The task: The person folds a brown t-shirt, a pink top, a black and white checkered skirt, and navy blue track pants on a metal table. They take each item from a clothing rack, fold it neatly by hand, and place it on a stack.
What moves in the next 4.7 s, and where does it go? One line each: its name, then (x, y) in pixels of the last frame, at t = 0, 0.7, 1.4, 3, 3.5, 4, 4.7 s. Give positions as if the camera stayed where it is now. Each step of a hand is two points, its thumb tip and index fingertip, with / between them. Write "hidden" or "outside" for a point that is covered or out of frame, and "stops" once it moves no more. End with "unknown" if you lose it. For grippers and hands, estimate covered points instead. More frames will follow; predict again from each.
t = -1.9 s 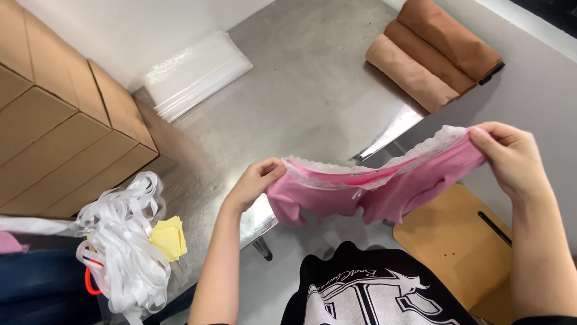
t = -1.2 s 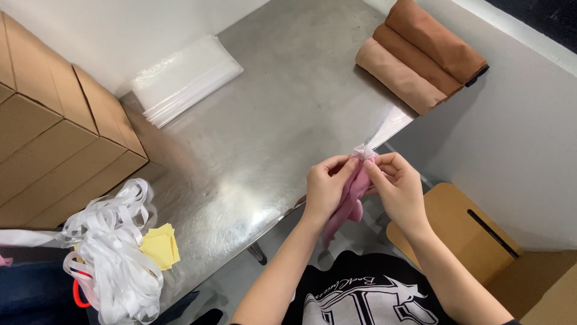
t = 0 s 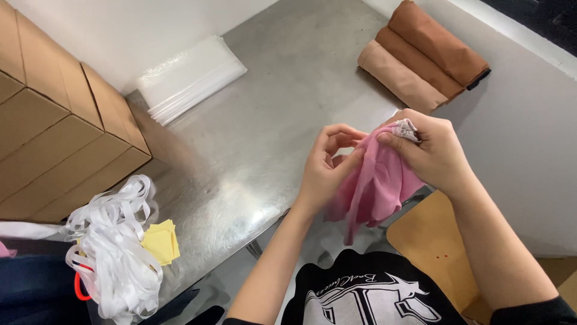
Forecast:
pink top with lace trim: (379, 181) (410, 157) (458, 128) (309, 115) (314, 68) (302, 67) (293, 51)
left hand: (365, 148)/(356, 132) (374, 155)/(384, 141) (361, 192)/(359, 197) (158, 211)/(160, 207) (203, 152)/(197, 147) (229, 133)/(229, 138) (225, 166)/(222, 174)
right hand: (374, 134)/(377, 133) (411, 114)/(414, 108) (523, 32)/(524, 64) (365, 20)/(365, 36) outside (283, 22)/(282, 28) (265, 38)/(261, 33)

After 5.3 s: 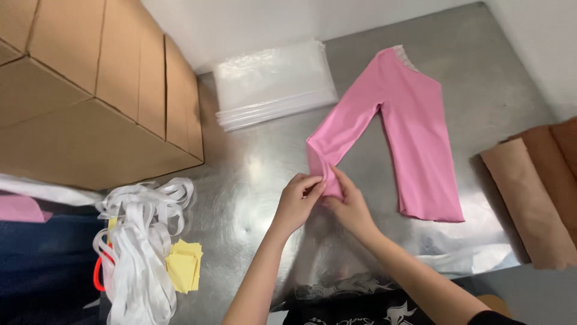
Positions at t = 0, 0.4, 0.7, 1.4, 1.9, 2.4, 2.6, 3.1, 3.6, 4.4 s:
pink top with lace trim: (406, 122) (422, 108) (435, 125) (422, 134) (424, 140) (423, 128) (425, 133) (414, 134) (413, 131) (423, 124)
left hand: (322, 183)/(323, 178) (358, 155)/(339, 145) (384, 120)/(369, 108) (362, 117)/(374, 108) (378, 113)/(390, 111) (394, 138)/(394, 127) (385, 129)/(383, 125) (378, 110)/(373, 115) (365, 112)/(362, 119) (433, 131)/(413, 106)
right hand: (324, 193)/(327, 165) (467, 109)/(454, 105) (559, 122)/(520, 124) (557, 253)/(541, 260) (526, 271)/(525, 259) (462, 145)/(448, 128) (433, 86)/(427, 77) (377, 69)/(385, 69) (403, 57)/(401, 59) (406, 70)/(403, 79)

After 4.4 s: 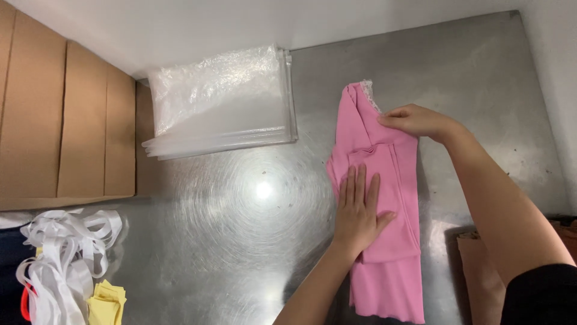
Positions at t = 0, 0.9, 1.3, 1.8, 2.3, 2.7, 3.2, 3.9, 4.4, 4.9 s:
pink top with lace trim: (386, 199) (375, 212) (372, 210) (375, 226) (377, 233) (376, 253) (378, 261) (379, 266) (381, 277) (378, 286)
left hand: (396, 211)/(376, 173) (359, 170)/(353, 150) (353, 112)/(344, 94) (347, 197)/(350, 189) (357, 166)/(356, 142) (345, 207)/(346, 205) (345, 205)/(344, 171) (342, 219)/(336, 191) (344, 232)/(338, 227) (340, 263)/(336, 260)
right hand: (375, 122)/(375, 125) (404, 132)/(414, 128) (405, 148)/(408, 142) (428, 157)/(429, 156) (394, 155)/(397, 145) (409, 206)/(403, 202) (430, 195)/(429, 190) (430, 195)/(437, 188) (388, 230)/(377, 207) (364, 250)/(364, 218)

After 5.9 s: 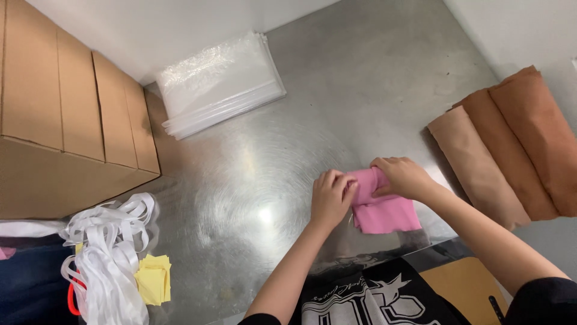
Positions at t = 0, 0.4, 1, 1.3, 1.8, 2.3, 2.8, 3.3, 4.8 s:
pink top with lace trim: (379, 200) (378, 192) (379, 199) (377, 201) (375, 197) (371, 193) (371, 190) (387, 215) (513, 135)
left hand: (359, 188)/(354, 180) (360, 199)/(363, 188) (354, 202)/(343, 199) (355, 195)/(345, 200) (345, 194)/(336, 196) (344, 209)/(340, 188) (365, 203)/(337, 169) (383, 200)/(373, 175) (485, 117)/(463, 105)
right hand: (377, 198)/(375, 170) (386, 207)/(389, 183) (396, 192)/(409, 179) (403, 191)/(405, 199) (409, 197)/(412, 202) (371, 228)/(370, 183) (365, 217)/(374, 177) (373, 223)/(371, 190) (488, 147)/(515, 117)

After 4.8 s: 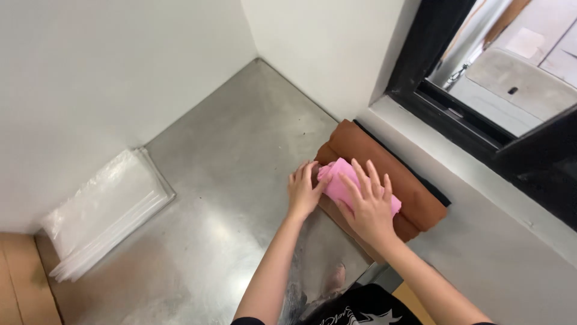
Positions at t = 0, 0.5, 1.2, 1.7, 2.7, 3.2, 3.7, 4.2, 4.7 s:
pink top with lace trim: (352, 185) (361, 198) hidden hidden hidden hidden hidden hidden hidden
left hand: (329, 174)/(316, 164) (259, 255)/(247, 241) outside outside unknown
right hand: (339, 201)/(343, 172) (310, 225)/(308, 200) outside outside unknown

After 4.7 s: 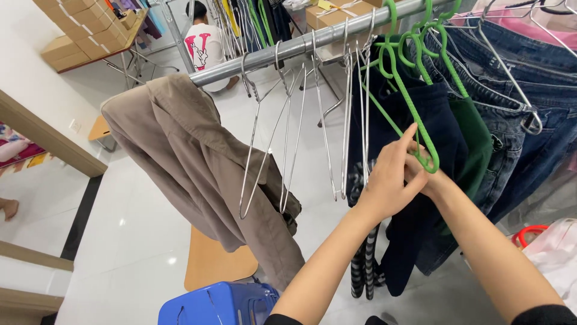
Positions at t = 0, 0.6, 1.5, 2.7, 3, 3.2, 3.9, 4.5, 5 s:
black and white checkered skirt: (365, 239) (437, 267) outside outside outside outside outside outside outside
green plastic hanger: (402, 88) (403, 111) (403, 111) (403, 111) (403, 111) (403, 111) hidden hidden hidden
left hand: (423, 170)/(413, 125) (423, 259)/(421, 236) outside/(428, 320) outside outside outside outside outside outside
right hand: (395, 165)/(402, 167) (468, 219)/(515, 227) outside unknown

